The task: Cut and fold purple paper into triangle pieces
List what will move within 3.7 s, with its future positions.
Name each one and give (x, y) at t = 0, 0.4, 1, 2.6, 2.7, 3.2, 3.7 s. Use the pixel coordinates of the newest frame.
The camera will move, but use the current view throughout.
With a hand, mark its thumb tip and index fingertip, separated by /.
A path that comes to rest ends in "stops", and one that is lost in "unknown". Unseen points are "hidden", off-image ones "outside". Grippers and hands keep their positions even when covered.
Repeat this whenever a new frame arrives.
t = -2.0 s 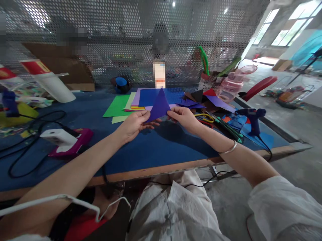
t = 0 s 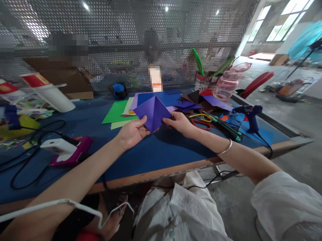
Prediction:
folded purple paper: (153, 113) (153, 113) (153, 113) (153, 124) (153, 123) (154, 126) (159, 127)
left hand: (151, 116)/(156, 118) (146, 115)/(155, 116) (148, 114)/(153, 118) (151, 122)/(152, 129) (150, 121)/(152, 128) (152, 123)/(152, 128) (159, 127)/(158, 128)
right hand: (160, 119)/(165, 121) (158, 121)/(165, 122) (159, 120)/(165, 119) (158, 84)/(161, 82) (158, 84)/(161, 82) (165, 77)/(164, 80) (169, 135)/(159, 133)

